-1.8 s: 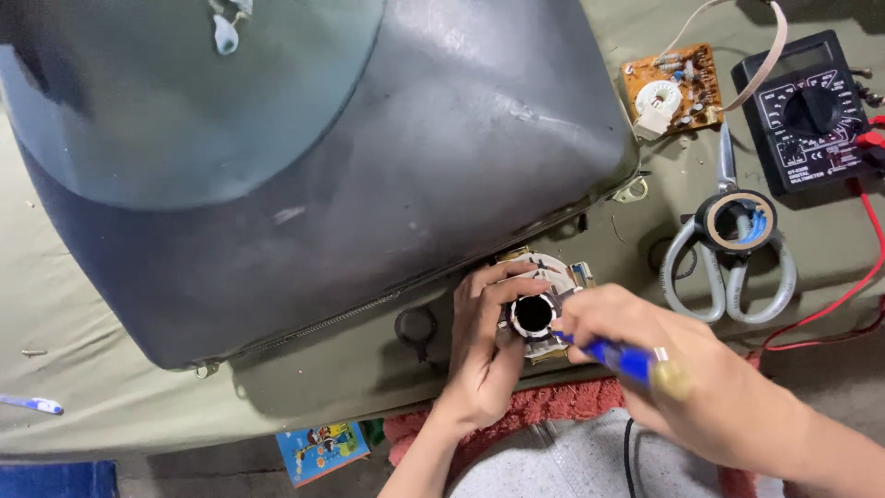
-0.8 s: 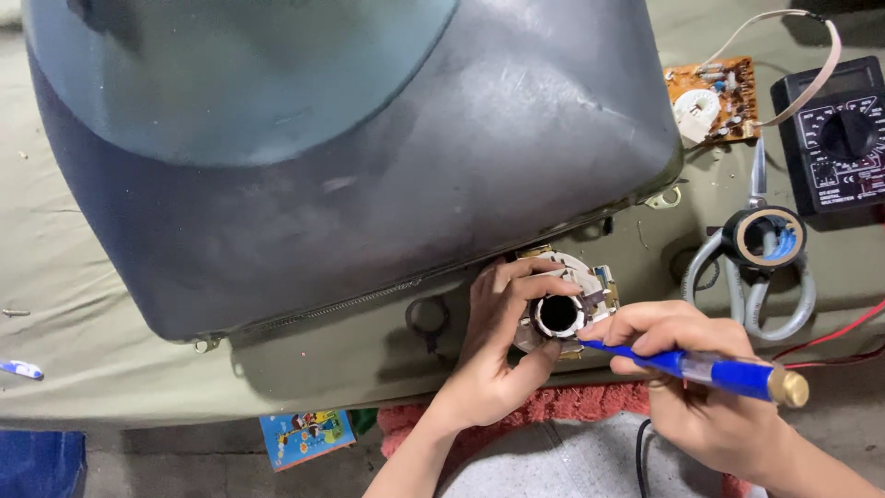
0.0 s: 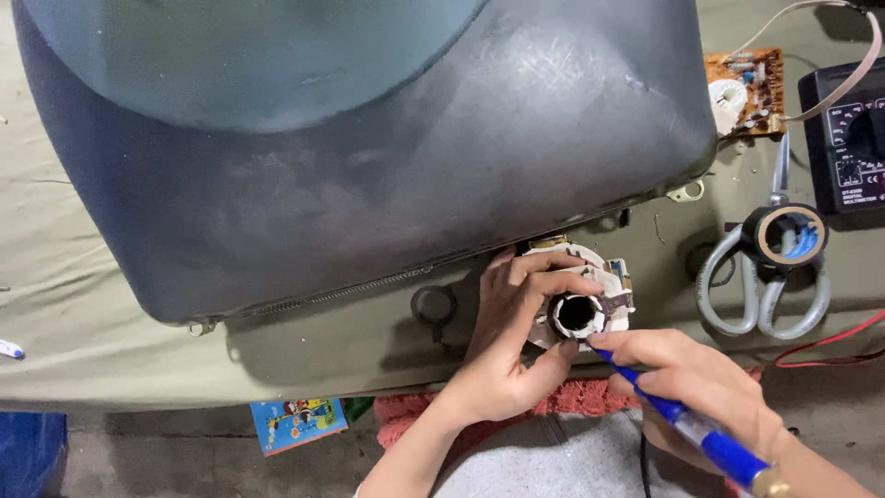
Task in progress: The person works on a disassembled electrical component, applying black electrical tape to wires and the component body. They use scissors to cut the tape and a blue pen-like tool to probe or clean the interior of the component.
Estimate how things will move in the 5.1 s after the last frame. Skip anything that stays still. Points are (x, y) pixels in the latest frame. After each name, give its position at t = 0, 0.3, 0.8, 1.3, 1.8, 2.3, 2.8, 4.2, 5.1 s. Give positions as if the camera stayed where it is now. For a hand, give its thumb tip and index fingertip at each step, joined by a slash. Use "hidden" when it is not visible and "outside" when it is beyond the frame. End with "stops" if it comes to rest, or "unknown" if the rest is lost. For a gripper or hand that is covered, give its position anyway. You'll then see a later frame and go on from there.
white deflection yoke with copper coil: (578, 302) (581, 302) (589, 298) (621, 291) (626, 296) (638, 297) (614, 295) (591, 334) (600, 336)
blue pen-like tester screwdriver: (680, 416) (643, 431) (756, 403) (778, 385) (769, 313) (725, 268) (679, 260) (661, 365) (668, 359)
left hand: (573, 347)/(590, 290) (574, 343)/(590, 292) (580, 336)/(593, 289) (620, 327)/(619, 282) (627, 335)/(627, 288) (642, 337)/(627, 276) (630, 334)/(604, 274) (572, 366)/(596, 343) (588, 369)/(612, 336)
right hand: (628, 396)/(638, 386) (632, 412)/(621, 401) (677, 377)/(701, 380) (713, 363)/(722, 367) (708, 313)/(747, 309) (661, 296)/(690, 287) (627, 288)/(663, 286) (612, 378)/(635, 358) (617, 368)/(623, 358)

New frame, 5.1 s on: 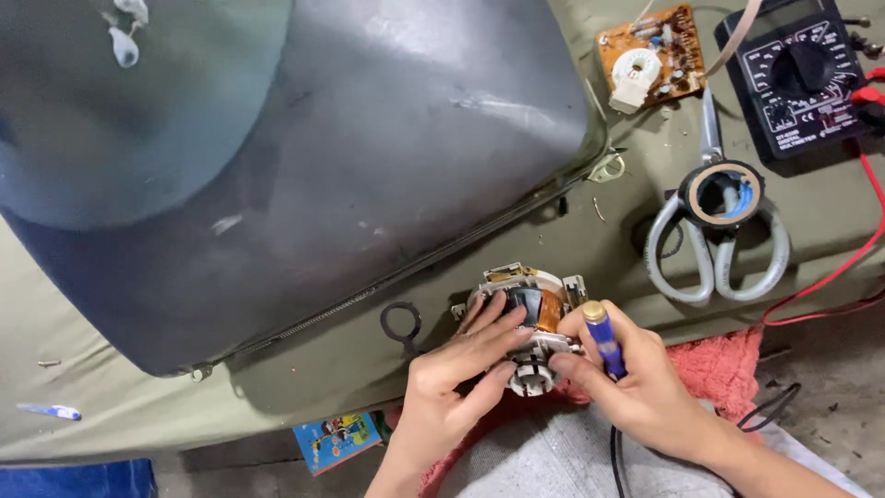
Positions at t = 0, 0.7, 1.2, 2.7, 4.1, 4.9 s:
white deflection yoke with copper coil: (528, 329) (516, 316) (510, 311) (471, 307) (461, 311) (467, 304)
blue pen-like tester screwdriver: (604, 340) (614, 316) (613, 341) (587, 331) (593, 384) (543, 320)
left hand: (510, 364)/(524, 330) (528, 371)/(484, 280) (509, 349)/(473, 281) (488, 353)/(455, 283) (456, 353)/(452, 282) (468, 342)/(451, 284)
right hand: (557, 356)/(564, 346) (561, 336)/(576, 337) (566, 361)/(614, 379) (535, 345)/(553, 315) (544, 386)/(548, 355) (489, 330)/(495, 319)

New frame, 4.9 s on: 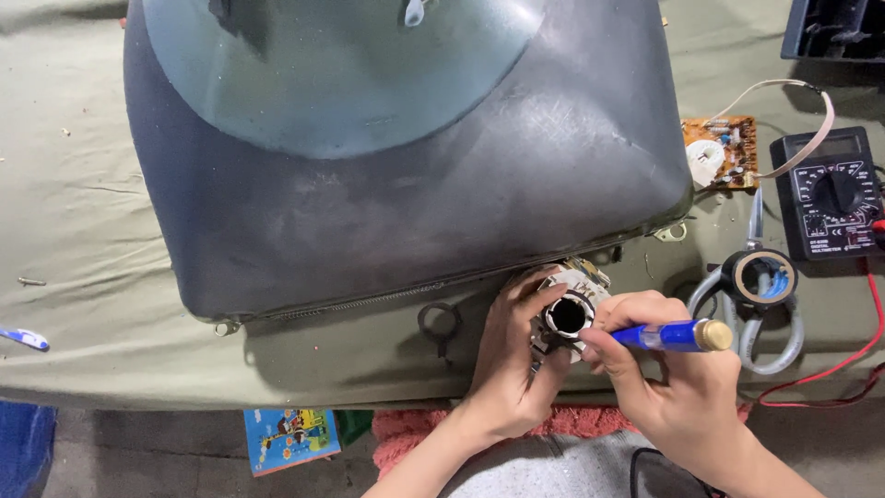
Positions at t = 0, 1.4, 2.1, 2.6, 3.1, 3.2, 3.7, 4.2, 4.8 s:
white deflection yoke with copper coil: (570, 311) (604, 302) (629, 292) (610, 295) (583, 309) (557, 325) (614, 295) (597, 297) (579, 303)
blue pen-like tester screwdriver: (658, 336) (710, 391) (750, 335) (749, 341) (644, 285) (598, 291) (735, 373) (715, 402) (660, 330)
left hand: (563, 346)/(558, 290) (596, 333)/(577, 280) (629, 318)/(619, 278) (608, 322)/(610, 282) (616, 325)/(597, 279) (584, 327)/(584, 275) (619, 322)/(612, 282) (577, 330)/(559, 280) (548, 328)/(545, 316)
right hand: (599, 336)/(605, 328) (673, 366)/(659, 385) (713, 340)/(688, 325) (720, 349)/(687, 343) (648, 306)/(649, 305) (652, 336)/(617, 302) (695, 371)/(675, 361) (701, 433)/(709, 403) (608, 331)/(613, 288)

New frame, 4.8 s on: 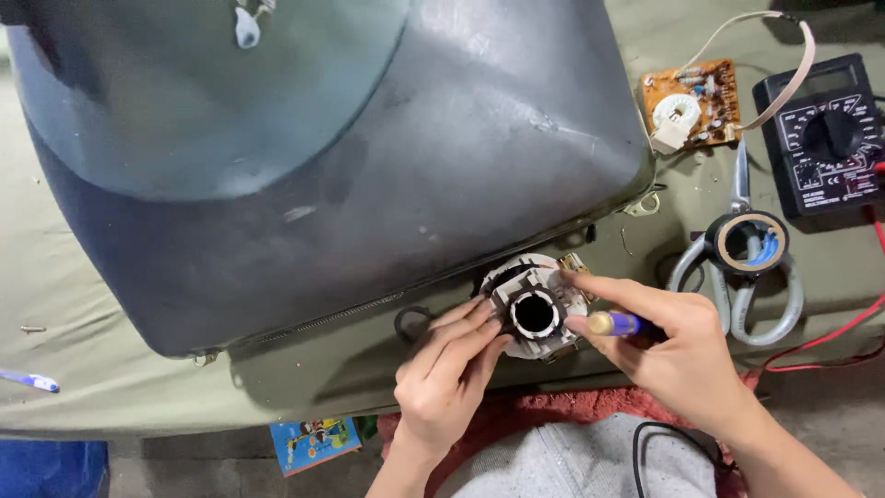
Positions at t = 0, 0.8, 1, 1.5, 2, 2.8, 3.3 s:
blue pen-like tester screwdriver: (622, 325) (598, 348) (593, 355) (597, 363) (600, 365) (597, 369) (636, 355)
left hand: (503, 336)/(496, 325) (486, 327)/(484, 306) (486, 335)/(482, 305) (501, 347)/(485, 319) (507, 347)/(488, 327) (510, 344)/(490, 335) (508, 357)/(487, 307)
right hand: (570, 330)/(571, 284) (569, 346)/(559, 313) (554, 354)/(556, 316) (558, 349)/(554, 317) (557, 348)/(555, 319) (555, 352)/(553, 325) (588, 346)/(572, 321)

